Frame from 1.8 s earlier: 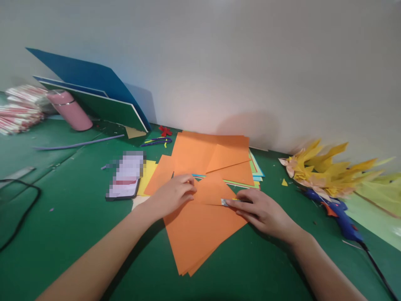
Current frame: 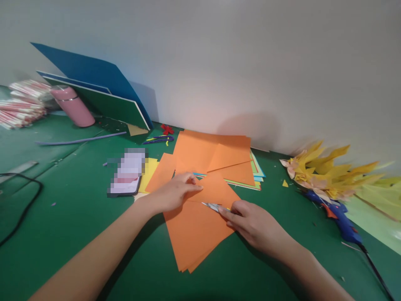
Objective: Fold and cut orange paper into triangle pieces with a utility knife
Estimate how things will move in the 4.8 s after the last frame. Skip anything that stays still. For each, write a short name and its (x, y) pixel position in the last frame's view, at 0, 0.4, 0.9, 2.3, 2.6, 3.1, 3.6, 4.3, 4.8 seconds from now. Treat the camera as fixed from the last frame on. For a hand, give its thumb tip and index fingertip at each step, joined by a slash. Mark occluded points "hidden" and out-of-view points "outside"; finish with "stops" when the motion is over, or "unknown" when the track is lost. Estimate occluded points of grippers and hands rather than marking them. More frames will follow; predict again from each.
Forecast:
yellow utility knife: (226, 212) (218, 212) (210, 211) (195, 220) (206, 221) (206, 221) (206, 221) (206, 221) (206, 215)
folded orange paper triangle: (211, 192) (208, 191) (203, 191) (199, 192) (204, 193) (204, 189) (224, 159) (219, 157) (219, 157)
orange paper strip: hidden hidden hidden hidden (177, 167) (174, 167) (171, 166) (155, 172) (157, 172)
left hand: (192, 190)/(204, 193) (186, 192)/(204, 195) (183, 190)/(199, 197) (190, 203)/(203, 188) (195, 196)/(204, 188) (197, 177)/(205, 182) (165, 164)/(169, 165) (187, 174)/(183, 177) (189, 193)/(188, 188)
right hand: (231, 218)/(217, 210) (224, 220)/(210, 209) (215, 217)/(202, 207) (199, 218)/(190, 214) (223, 180)/(219, 173) (213, 192)/(213, 186) (234, 173)/(231, 166) (221, 184)/(219, 185) (221, 220)/(206, 217)

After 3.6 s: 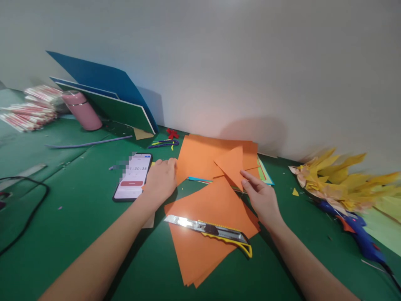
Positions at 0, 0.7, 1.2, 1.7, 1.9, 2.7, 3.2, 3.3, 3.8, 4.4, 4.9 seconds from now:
yellow utility knife: (212, 231) (212, 231) (214, 225) (255, 190) (253, 188) (257, 199) stops
orange paper strip: (177, 171) (161, 177) (164, 179) stops
left hand: (171, 168)/(174, 170) (193, 179)/(189, 183) (195, 199)/(194, 195) (189, 194)/(205, 195) (197, 198)/(202, 196) (197, 199)/(198, 197) (197, 199)/(206, 183) (197, 199)/(206, 183) (196, 198)/(206, 183) (193, 198)/(202, 189) (201, 212)/(201, 205)
right hand: (242, 179)/(239, 173) (229, 191)/(226, 192) (229, 230)/(214, 226) (261, 196)/(252, 191) (254, 191)/(248, 188) (253, 185)/(255, 192) (253, 186)/(254, 191) (253, 185)/(254, 190) (255, 186)/(254, 191) (220, 202)/(214, 193) (217, 206)/(207, 196)

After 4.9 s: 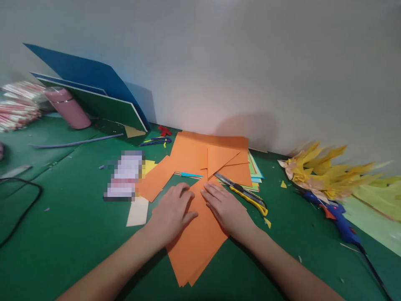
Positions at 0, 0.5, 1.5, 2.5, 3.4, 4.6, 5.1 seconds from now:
orange paper sheet: (198, 230) (197, 233) (188, 243) (198, 225) (202, 233) (203, 238) (207, 240)
left hand: (193, 208)/(193, 201) (190, 203)/(191, 182) (190, 200)/(187, 200) (183, 182)/(183, 184) (196, 193)/(187, 195) (199, 202)/(195, 187) (198, 197)/(194, 184)
right hand: (208, 201)/(199, 192) (211, 205)/(193, 195) (211, 199)/(209, 195) (209, 211)/(194, 209) (206, 215)/(202, 218) (199, 210)/(216, 216) (198, 212)/(213, 211)

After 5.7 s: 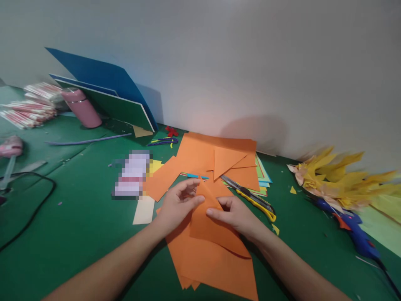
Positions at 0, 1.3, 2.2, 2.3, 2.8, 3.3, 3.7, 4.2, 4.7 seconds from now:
orange paper sheet: (214, 242) (213, 227) (214, 227) (213, 229) (216, 236) (217, 239) (216, 241) (217, 246) (216, 246)
left hand: (203, 198)/(200, 184) (201, 201)/(193, 185) (199, 210)/(203, 196) (198, 212)/(203, 204) (196, 223)/(207, 212) (197, 228)/(209, 207) (196, 233)/(211, 205) (198, 243)/(214, 203) (198, 245)/(215, 205)
right hand: (204, 212)/(210, 217) (206, 188)/(206, 192) (209, 187)/(208, 190) (208, 188)/(209, 192) (209, 186)/(210, 195) (209, 188)/(212, 194) (211, 186)/(212, 191) stops

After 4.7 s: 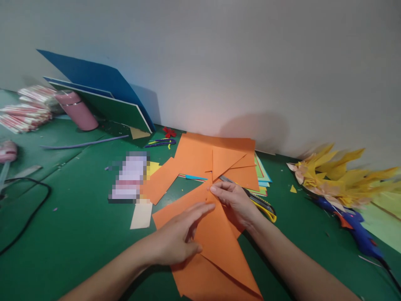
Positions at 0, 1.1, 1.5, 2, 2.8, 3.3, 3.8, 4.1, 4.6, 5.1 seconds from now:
orange paper sheet: (216, 250) (211, 251) (210, 252) (210, 253) (210, 254) (210, 254) (202, 232) (203, 228) stops
left hand: (198, 249)/(214, 207) (201, 232)/(215, 209) (202, 233)/(216, 208) (200, 234)/(215, 209) (200, 234)/(214, 210) (201, 240)/(214, 206) (187, 206)/(196, 179) (190, 203)/(194, 176) (190, 207)/(193, 178) (188, 207)/(190, 199)
right hand: (210, 187)/(212, 191) (205, 195)/(214, 202) (205, 196)/(215, 203) (209, 190)/(211, 194) (209, 187)/(212, 196) (212, 187)/(215, 191) (203, 192)/(204, 187) (200, 205)/(195, 184) stops

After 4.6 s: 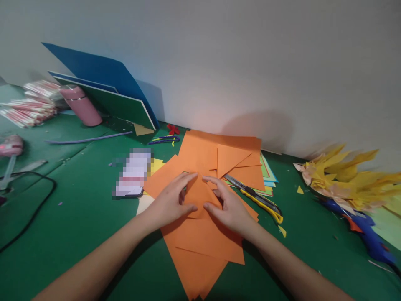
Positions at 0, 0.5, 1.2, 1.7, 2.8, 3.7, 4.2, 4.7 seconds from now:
left hand: (194, 206)/(197, 176) (192, 205)/(194, 197) (182, 209)/(194, 199) (177, 213)/(194, 193) (179, 216)/(192, 192) (182, 197)/(195, 180) (183, 196)/(197, 181) (184, 193)/(196, 181)
right hand: (206, 204)/(201, 180) (205, 204)/(200, 179) (205, 204)/(198, 184) (205, 204)/(199, 184) (204, 204)/(198, 184) (199, 203)/(198, 185) (217, 206)/(210, 200) (237, 216)/(244, 237)

